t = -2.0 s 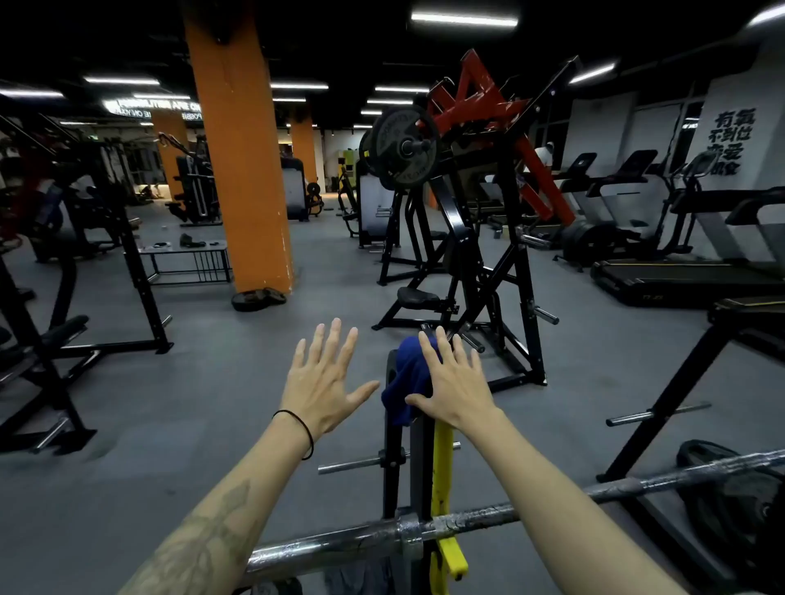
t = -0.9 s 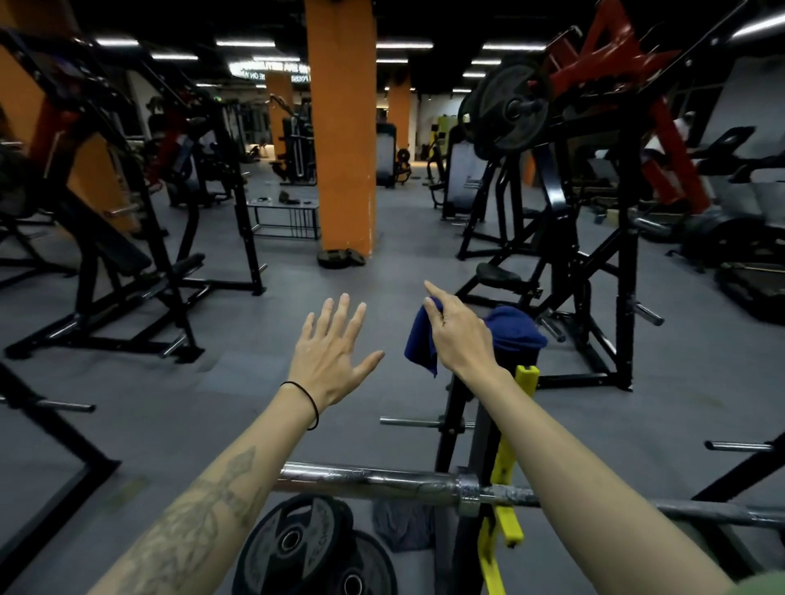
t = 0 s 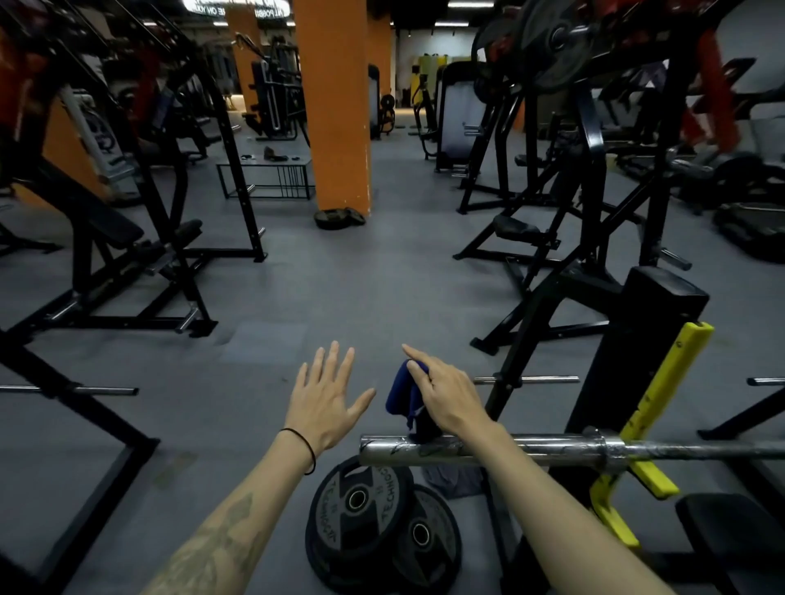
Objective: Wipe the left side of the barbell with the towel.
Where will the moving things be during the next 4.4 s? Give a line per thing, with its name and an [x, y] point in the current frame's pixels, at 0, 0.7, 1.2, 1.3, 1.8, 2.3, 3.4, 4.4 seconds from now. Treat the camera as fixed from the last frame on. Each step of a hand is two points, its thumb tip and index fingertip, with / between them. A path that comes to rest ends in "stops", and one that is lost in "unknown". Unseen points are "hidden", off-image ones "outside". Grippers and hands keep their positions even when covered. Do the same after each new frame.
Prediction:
blue towel: [406, 390] [379, 446] [393, 440] [376, 443] [398, 458] [400, 455] [407, 447] [396, 453]
left hand: [372, 386]/[348, 344] [346, 514]/[347, 448] [352, 476]/[348, 426] [350, 476]/[347, 426] [368, 467]/[371, 434] [369, 433]/[378, 448] [354, 440]/[365, 438] [362, 440]/[370, 437]
right hand: [413, 361]/[406, 344] [378, 458]/[385, 423] [364, 475]/[376, 434] [359, 485]/[361, 441] [413, 458]/[419, 425] [397, 465]/[408, 430] [396, 460]/[411, 428] [406, 470]/[411, 434]

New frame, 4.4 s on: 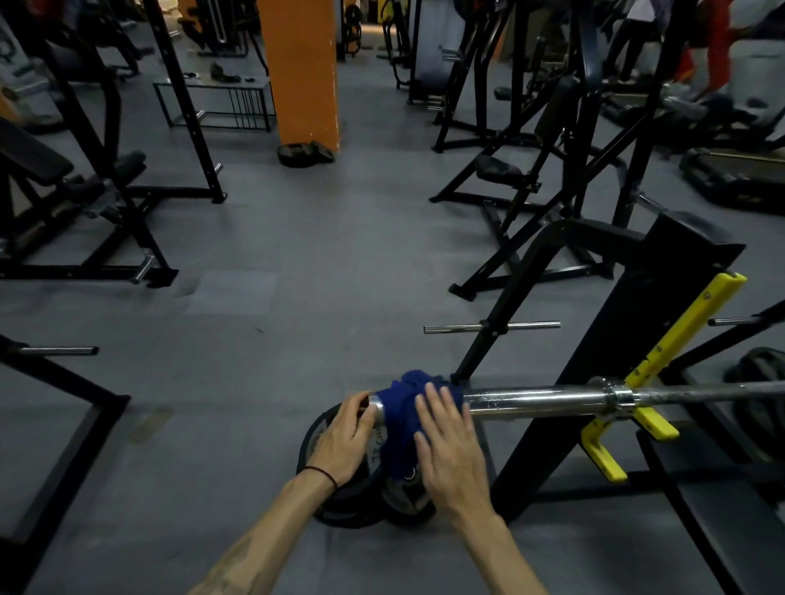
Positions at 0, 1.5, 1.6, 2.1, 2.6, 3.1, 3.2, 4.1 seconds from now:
blue towel: [408, 412] [424, 402] [407, 394] [403, 403] [421, 419] [455, 406] [438, 396] [438, 400]
left hand: [373, 403]/[378, 397] [370, 401]/[377, 401] [369, 397]/[375, 397] [369, 402]/[374, 402] [381, 431]/[378, 387] [369, 434]/[378, 402] [366, 424]/[378, 407] [392, 439]/[392, 382]
right hand: [421, 429]/[423, 392] [412, 421]/[422, 389] [388, 432]/[397, 394] [398, 440]/[399, 401] [439, 429]/[444, 393] [455, 419]/[467, 388] [419, 425]/[429, 389] [439, 440]/[438, 402]

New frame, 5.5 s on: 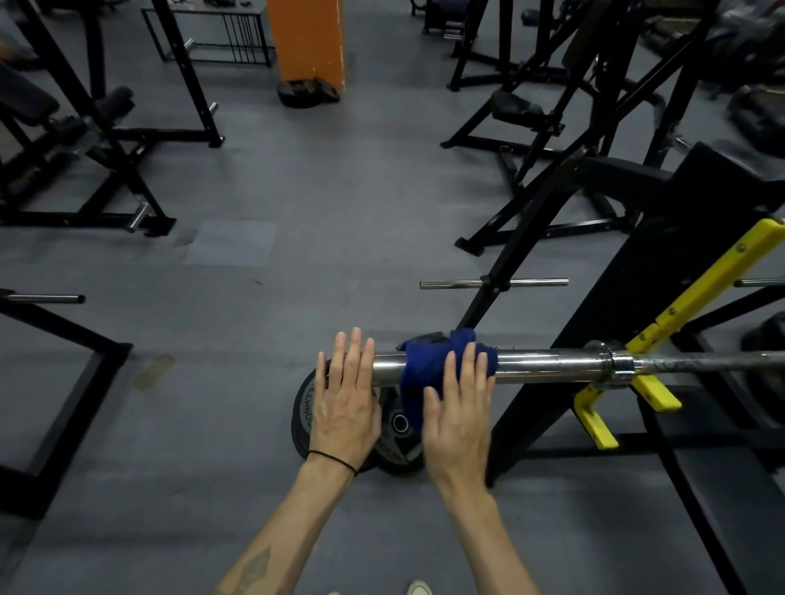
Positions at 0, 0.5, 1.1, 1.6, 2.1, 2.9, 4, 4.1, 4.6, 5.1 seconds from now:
blue towel: [439, 367] [420, 357] [422, 370] [475, 359] [461, 359] [450, 359] [443, 363] [487, 362] [486, 365] [452, 357]
left hand: [364, 394]/[363, 341] [362, 393]/[362, 342] [374, 339]/[368, 361] [385, 365]/[376, 339] [388, 364]/[376, 338] [388, 364]/[375, 353] [381, 336]/[369, 363] [389, 346]/[381, 353] [401, 363]/[393, 341] [399, 363]/[394, 332]
right hand: [430, 386]/[458, 351] [375, 409]/[399, 364] [427, 406]/[440, 361] [467, 385]/[492, 352] [413, 400]/[440, 358] [417, 384]/[433, 342] [424, 395]/[440, 350] [469, 378]/[496, 343] [416, 388]/[447, 349] [415, 405]/[429, 358]

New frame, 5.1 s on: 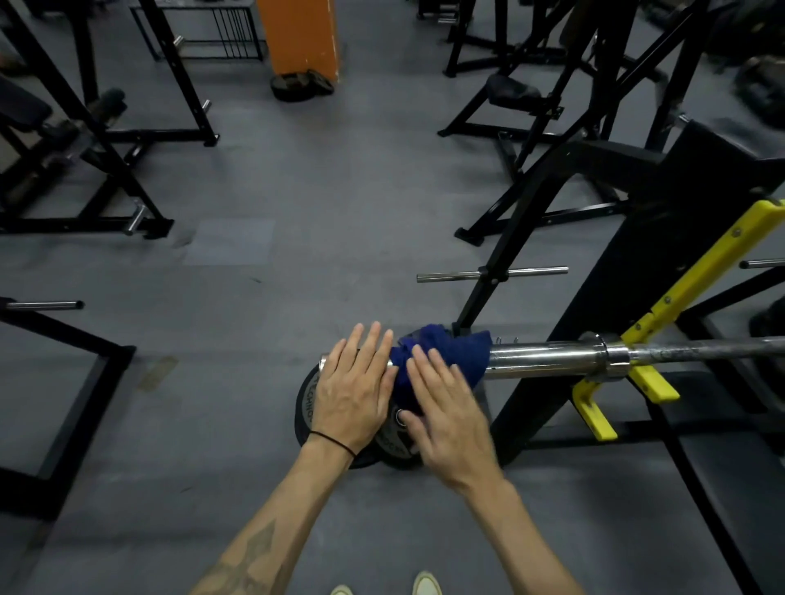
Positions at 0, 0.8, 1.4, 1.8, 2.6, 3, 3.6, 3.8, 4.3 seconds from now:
blue towel: [440, 353] [469, 358] [455, 359] [481, 359] [456, 360] [446, 357] [452, 359] [491, 358] [449, 355]
left hand: [387, 361]/[382, 330] [392, 331]/[378, 325] [395, 349]/[379, 329] [398, 346]/[380, 329] [413, 322]/[390, 294] [406, 351]/[386, 333] [405, 339]/[383, 327] stops
right hand: [403, 403]/[417, 355] [434, 370]/[461, 335] [441, 381]/[465, 344] [441, 380]/[466, 345] [410, 393]/[428, 347] [423, 398]/[428, 354] [414, 398]/[426, 354] [474, 377]/[494, 341] [425, 390]/[436, 348]

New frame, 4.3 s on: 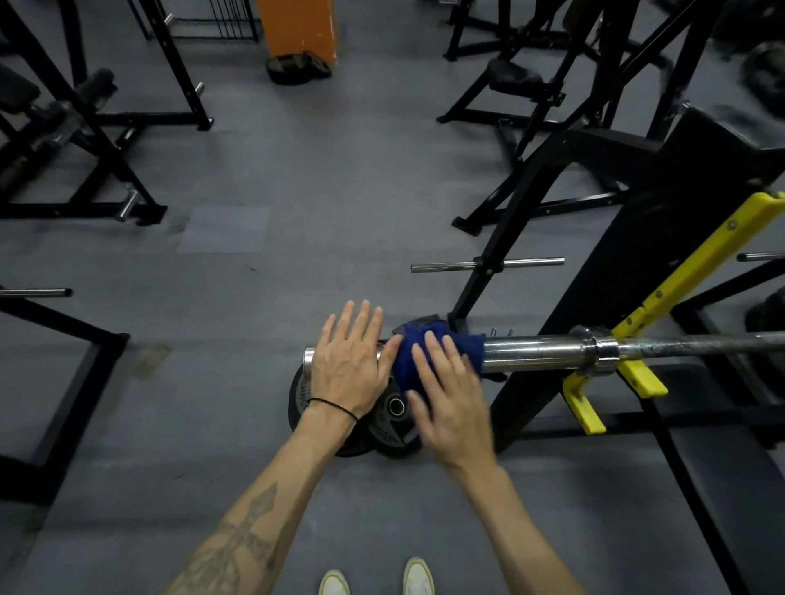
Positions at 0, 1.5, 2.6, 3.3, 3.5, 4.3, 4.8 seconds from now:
blue towel: [435, 350] [455, 356] [464, 354] [468, 356] [502, 354] [473, 352] [513, 351]
left hand: [393, 332]/[372, 314] [402, 348]/[380, 313] [414, 316]/[389, 288] [426, 329]/[398, 307] [430, 322]/[400, 293] [425, 313]/[399, 285] [424, 306]/[398, 276]
right hand: [410, 385]/[422, 342] [451, 390]/[461, 344] [437, 393]/[451, 343] [437, 403]/[448, 353] [473, 377]/[503, 340] [438, 392]/[456, 344] [493, 375]/[517, 337]

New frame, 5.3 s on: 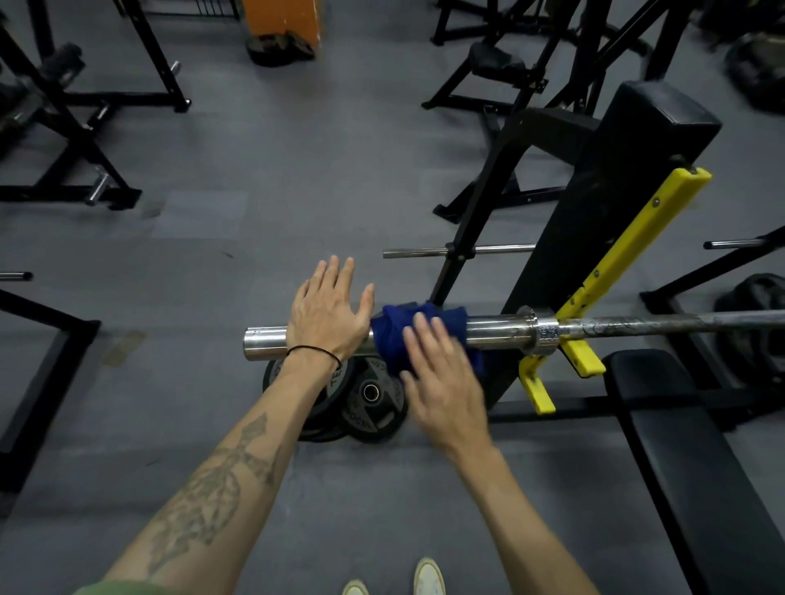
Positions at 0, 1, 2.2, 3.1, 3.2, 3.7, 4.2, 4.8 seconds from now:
blue towel: [418, 331] [451, 333] [457, 333] [452, 334] [467, 332] [445, 334] [466, 332] [474, 331]
left hand: [368, 286]/[345, 257] [403, 315]/[393, 298] [402, 310]/[383, 302] [403, 311]/[384, 293] [403, 310]/[382, 292] [406, 312]/[386, 296] stops
right hand: [405, 370]/[418, 323] [449, 357]/[468, 316] [444, 373]/[465, 324] [447, 366]/[467, 322] [429, 363]/[462, 321] [439, 381]/[450, 331] [421, 371]/[452, 326] [447, 366]/[476, 327]

